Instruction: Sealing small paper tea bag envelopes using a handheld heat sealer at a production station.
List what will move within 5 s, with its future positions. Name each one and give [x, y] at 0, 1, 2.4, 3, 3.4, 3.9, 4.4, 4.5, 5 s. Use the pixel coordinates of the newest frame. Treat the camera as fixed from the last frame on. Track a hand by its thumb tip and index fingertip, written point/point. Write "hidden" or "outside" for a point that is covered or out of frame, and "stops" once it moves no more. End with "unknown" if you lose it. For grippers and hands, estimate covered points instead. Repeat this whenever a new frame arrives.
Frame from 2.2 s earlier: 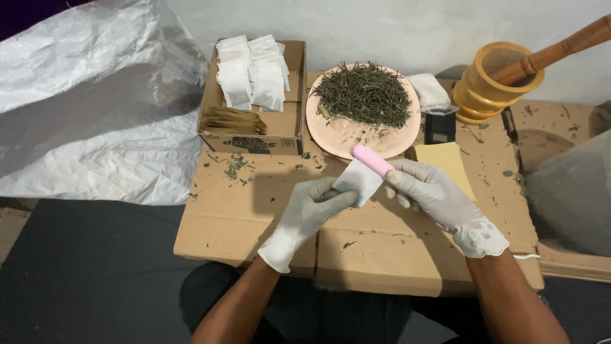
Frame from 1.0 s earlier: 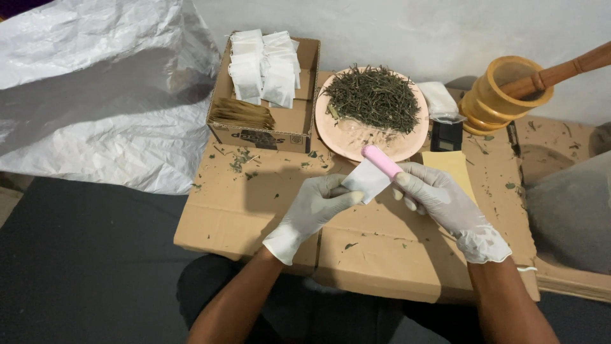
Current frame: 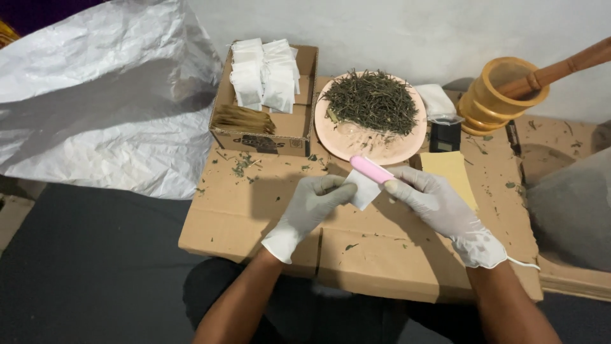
pink handheld heat sealer: [382, 176] [381, 179] [368, 169] [369, 174] [370, 172] [370, 173] [375, 174] [383, 175] [374, 204]
white tea bag: [362, 189] [360, 192] [352, 177] [351, 181] [354, 180] [356, 181] [346, 172] [334, 167] [316, 159]
left hand: [359, 188]/[359, 188] [370, 187]/[367, 195] [358, 172]/[356, 172] [360, 177]/[356, 178] [365, 176]/[360, 180] [365, 176]/[361, 180] [351, 171]/[347, 174] [339, 165]/[336, 170] [319, 158]/[316, 165]
right hand: [387, 183]/[379, 178] [382, 187]/[375, 176] [367, 180]/[374, 168] [369, 186]/[373, 172] [370, 183]/[375, 168] [371, 185]/[374, 171] [375, 187]/[380, 165] [383, 189]/[387, 163] [371, 218]/[373, 197]

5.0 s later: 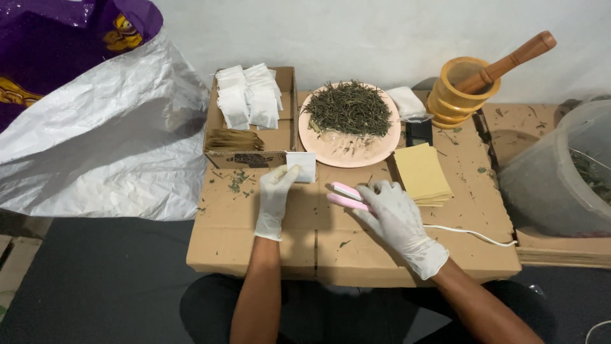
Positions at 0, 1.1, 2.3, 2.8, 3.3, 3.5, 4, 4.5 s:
white tea bag: [301, 167] [304, 167] [304, 168] [305, 169] [308, 171] [311, 173] [312, 175] [319, 180]
tan paper envelope: [422, 171] [422, 171] [422, 171] [427, 175] [437, 149] [415, 145] [338, 175] [328, 187]
left hand: [304, 165]/[302, 172] [303, 168]/[302, 173] [303, 167]/[304, 169] [302, 170]/[307, 174] [304, 172]/[311, 174] [313, 173]/[316, 177] [318, 174]/[316, 182] [317, 180]/[316, 184]
right hand: [357, 214]/[357, 195] [349, 217]/[354, 187] [442, 213]/[428, 183] [469, 197]/[435, 186] [460, 164]/[447, 151] [431, 153]/[425, 144] [349, 175]/[347, 177] [332, 158]/[330, 135]

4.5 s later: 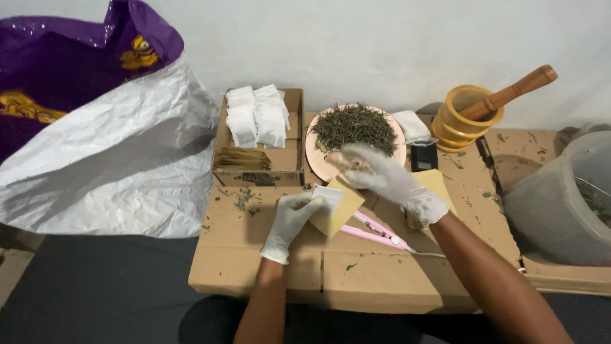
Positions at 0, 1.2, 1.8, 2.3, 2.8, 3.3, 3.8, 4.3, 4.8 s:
white tea bag: [327, 200] [339, 184] [350, 171] [379, 195] [370, 215] [366, 216] [374, 216] [363, 217] [368, 220]
tan paper envelope: [337, 207] [322, 202] [332, 196] [346, 177] [358, 187] [356, 195] stops
left hand: [324, 200]/[323, 203] [307, 187]/[315, 191] [311, 172]/[325, 182] [281, 164]/[296, 169] [369, 182]/[353, 186] [360, 180]/[351, 184] [351, 187]/[342, 197] [357, 188]/[349, 190] [350, 218]/[361, 167]
right hand: [342, 179]/[339, 156] [347, 174]/[337, 165] [353, 189]/[348, 167] [373, 180]/[384, 184] [362, 196]/[369, 196] [363, 194]/[365, 201] [360, 199]/[368, 201] [355, 203]/[364, 205] [362, 200]/[362, 205]

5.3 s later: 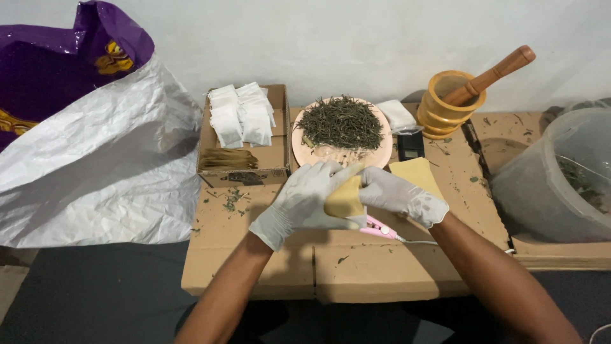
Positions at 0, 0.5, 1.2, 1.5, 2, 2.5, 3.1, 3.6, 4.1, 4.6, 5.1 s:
white tea bag: [357, 219] [364, 200] [374, 171] [369, 176] [359, 172] [355, 167] [351, 167] [350, 164] [347, 168] [343, 171] hidden
tan paper envelope: [345, 198] [351, 196] [336, 192] [339, 193] [340, 193] [338, 189] [334, 186] [334, 184] stops
left hand: [357, 230]/[361, 168] [364, 215]/[355, 173] [351, 214]/[335, 165] [358, 214]/[339, 163] [358, 220]/[339, 163] [356, 214]/[334, 158] [353, 205]/[326, 156] [357, 204]/[325, 156] [350, 194]/[319, 156] [349, 196]/[321, 156] [346, 200]/[321, 157]
right hand: [351, 202]/[350, 205] [362, 195]/[360, 200] [373, 167]/[371, 150] [367, 170]/[363, 155] [356, 165]/[353, 150] [346, 171]/[345, 147] [341, 168]/[342, 150] [348, 162]/[350, 134] [347, 168]/[351, 167] [344, 171]/[346, 174] [343, 175]/[347, 177]

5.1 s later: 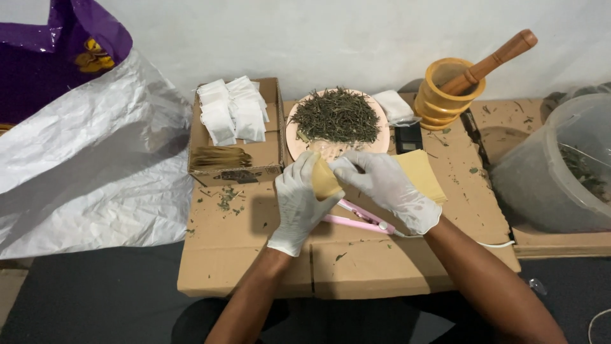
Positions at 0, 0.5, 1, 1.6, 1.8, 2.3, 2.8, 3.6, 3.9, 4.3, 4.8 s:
tan paper envelope: [325, 180] [322, 180] [322, 181] [329, 181] [331, 176] [341, 185] [332, 181] [316, 175] [309, 163] [327, 165] [333, 187]
left hand: [342, 195]/[315, 153] [339, 194]/[316, 157] [337, 192]/[320, 158] [338, 196]/[328, 162] [341, 197]/[297, 149] [331, 191]/[335, 192] [327, 184]/[334, 187] [317, 179]/[320, 169] [304, 165]/[315, 153] [313, 173]/[317, 160] [338, 198]/[328, 198]
right hand: [338, 171]/[342, 172] [338, 178]/[337, 184] [324, 191]/[320, 196] [330, 198]/[319, 198] [341, 186]/[328, 179] [349, 209]/[330, 192] [344, 190]/[327, 179] [363, 177]/[348, 155] [346, 183]/[345, 160] [334, 182]/[346, 183] [345, 192]/[348, 186]

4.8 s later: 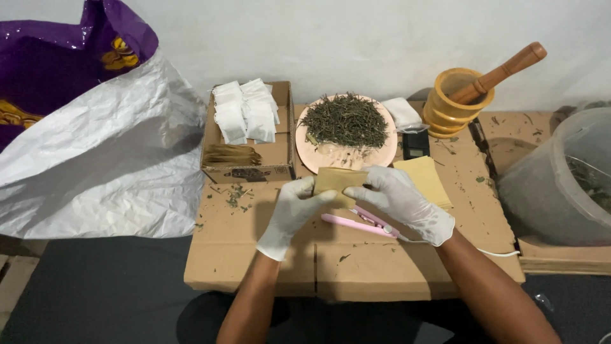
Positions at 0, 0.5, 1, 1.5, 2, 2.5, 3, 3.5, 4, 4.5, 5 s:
pink handheld heat sealer: [362, 222] [362, 222] [362, 222] [362, 222] [362, 222] [362, 222] [362, 222] [357, 217] [381, 190] [357, 186] [357, 181]
tan paper envelope: [340, 186] [340, 191] [342, 194] [353, 197] [357, 200] [356, 200] [339, 180] [305, 180] [309, 187] [328, 193] [331, 197]
left hand: [344, 196]/[335, 197] [331, 191]/[326, 197] [342, 186]/[340, 187] [344, 179]/[343, 179] [340, 172]/[343, 159] [341, 172]/[345, 161] [338, 185]/[336, 181] [309, 181]/[305, 185] [316, 188]/[307, 196] [325, 199]/[325, 201] [328, 197]/[327, 198]
right hand: [352, 193]/[354, 187] [334, 191]/[339, 195] [348, 188]/[356, 197] [356, 184]/[360, 192] [367, 170]/[362, 162] [369, 180]/[365, 147] [369, 168]/[366, 160] [350, 233]/[359, 203] [376, 205]/[378, 175] [353, 197]/[351, 172] [353, 193]/[350, 174]

